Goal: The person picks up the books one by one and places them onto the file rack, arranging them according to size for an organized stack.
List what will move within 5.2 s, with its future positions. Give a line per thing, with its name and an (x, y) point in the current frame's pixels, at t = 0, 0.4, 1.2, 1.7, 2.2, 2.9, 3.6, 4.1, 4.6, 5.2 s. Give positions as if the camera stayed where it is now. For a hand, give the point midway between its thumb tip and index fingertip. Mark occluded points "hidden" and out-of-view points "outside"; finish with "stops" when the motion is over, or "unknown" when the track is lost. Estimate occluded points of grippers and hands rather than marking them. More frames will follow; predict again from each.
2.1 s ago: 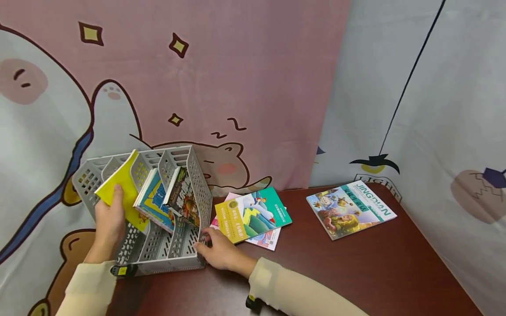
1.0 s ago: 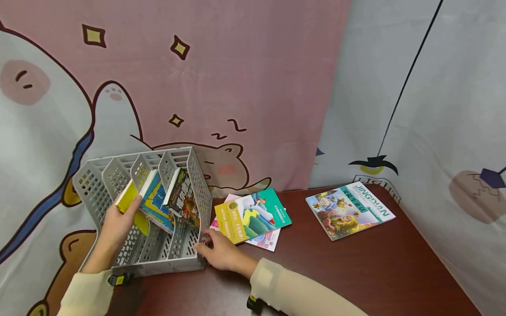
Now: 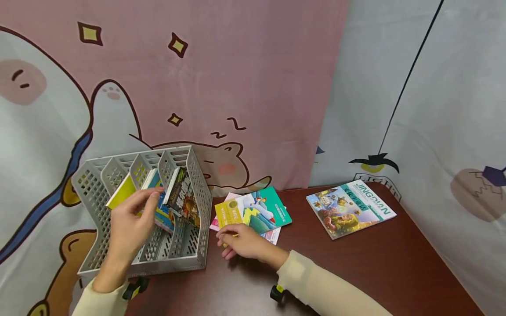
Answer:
green and yellow book with a goose picture: (253, 213) (253, 213) (253, 213) (253, 213) (252, 215) (254, 216) (264, 211) (270, 216) (270, 221) (268, 241)
left hand: (163, 193) (212, 209) (243, 215) (240, 218) (236, 223) (231, 223) (233, 207) (241, 207) (238, 205) (258, 229)
right hand: (219, 240) (233, 232) (270, 211) (279, 201) (280, 199) (281, 198) (292, 192) (301, 198) (299, 198) (287, 201)

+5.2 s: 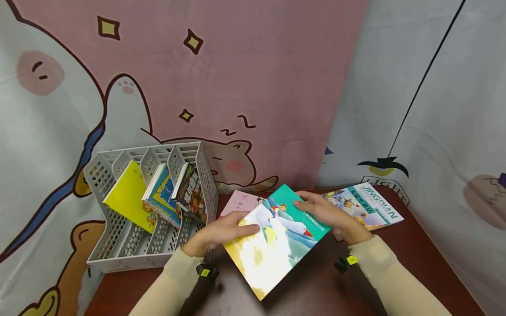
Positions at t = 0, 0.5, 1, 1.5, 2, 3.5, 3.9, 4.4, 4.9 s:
green and yellow book with a goose picture: (274, 239) (273, 218) (269, 193) (270, 193) (264, 207) (212, 206) (167, 211) (140, 222) (104, 227)
left hand: (264, 227) (262, 212) (258, 196) (258, 199) (247, 182) (200, 186) (153, 190) (119, 203) (77, 208)
right hand: (294, 200) (304, 183) (285, 193) (284, 197) (282, 209) (258, 235) (242, 236) (212, 236) (207, 231)

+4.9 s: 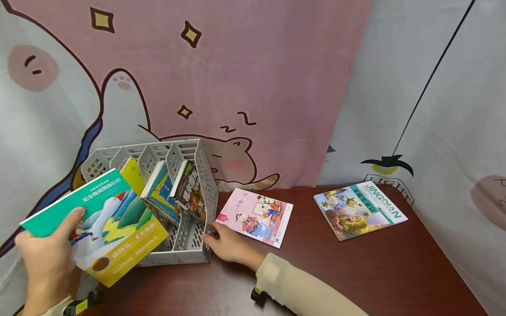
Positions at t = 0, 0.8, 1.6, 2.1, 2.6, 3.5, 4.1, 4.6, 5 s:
green and yellow book with a goose picture: (101, 226) (88, 214) (113, 193) (119, 186) (125, 184) (137, 197) (138, 196) (128, 194) (128, 194)
left hand: (74, 207) (55, 200) (100, 175) (107, 168) (113, 169) (136, 181) (131, 180) (149, 190) (200, 204)
right hand: (207, 230) (207, 231) (207, 231) (207, 231) (206, 232) (206, 231) (207, 232) (207, 234) (223, 235)

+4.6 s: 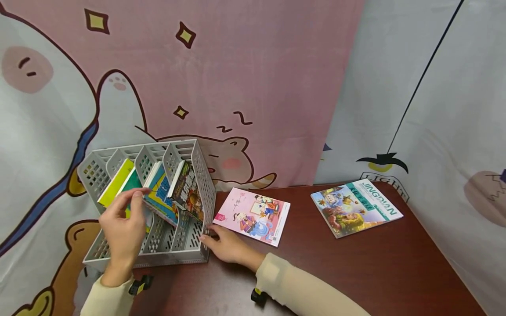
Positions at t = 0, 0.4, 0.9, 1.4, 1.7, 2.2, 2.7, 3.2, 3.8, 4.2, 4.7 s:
pink illustrated book: (252, 216) (252, 216) (252, 216) (252, 216) (253, 216) (254, 216) (259, 216) (265, 216) (268, 206) (274, 204) (274, 208)
left hand: (146, 190) (197, 204) (235, 198) (242, 196) (241, 200) (237, 206) (235, 206) (238, 206) (236, 197) (240, 196) (243, 200)
right hand: (205, 234) (221, 234) (270, 208) (295, 210) (291, 215) (285, 220) (292, 215) (300, 214) (302, 202) (303, 187) (302, 192)

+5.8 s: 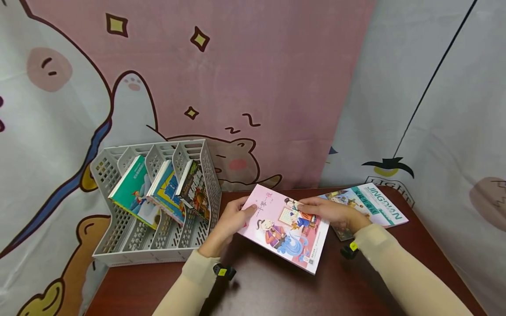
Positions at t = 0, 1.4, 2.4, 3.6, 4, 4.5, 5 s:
pink illustrated book: (283, 226) (267, 209) (258, 209) (214, 203) (179, 212) (154, 220) (128, 220)
left hand: (259, 203) (255, 182) (255, 185) (209, 184) (171, 194) (142, 202) (112, 205)
right hand: (298, 209) (291, 211) (282, 219) (250, 235) (225, 245) (208, 240) (207, 241)

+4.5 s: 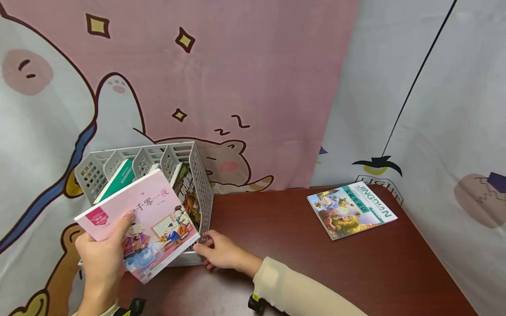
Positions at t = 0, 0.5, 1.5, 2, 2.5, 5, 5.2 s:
pink illustrated book: (142, 226) (114, 227) (71, 233) hidden hidden (99, 192) (98, 191)
left hand: (128, 207) (98, 212) (39, 224) unknown

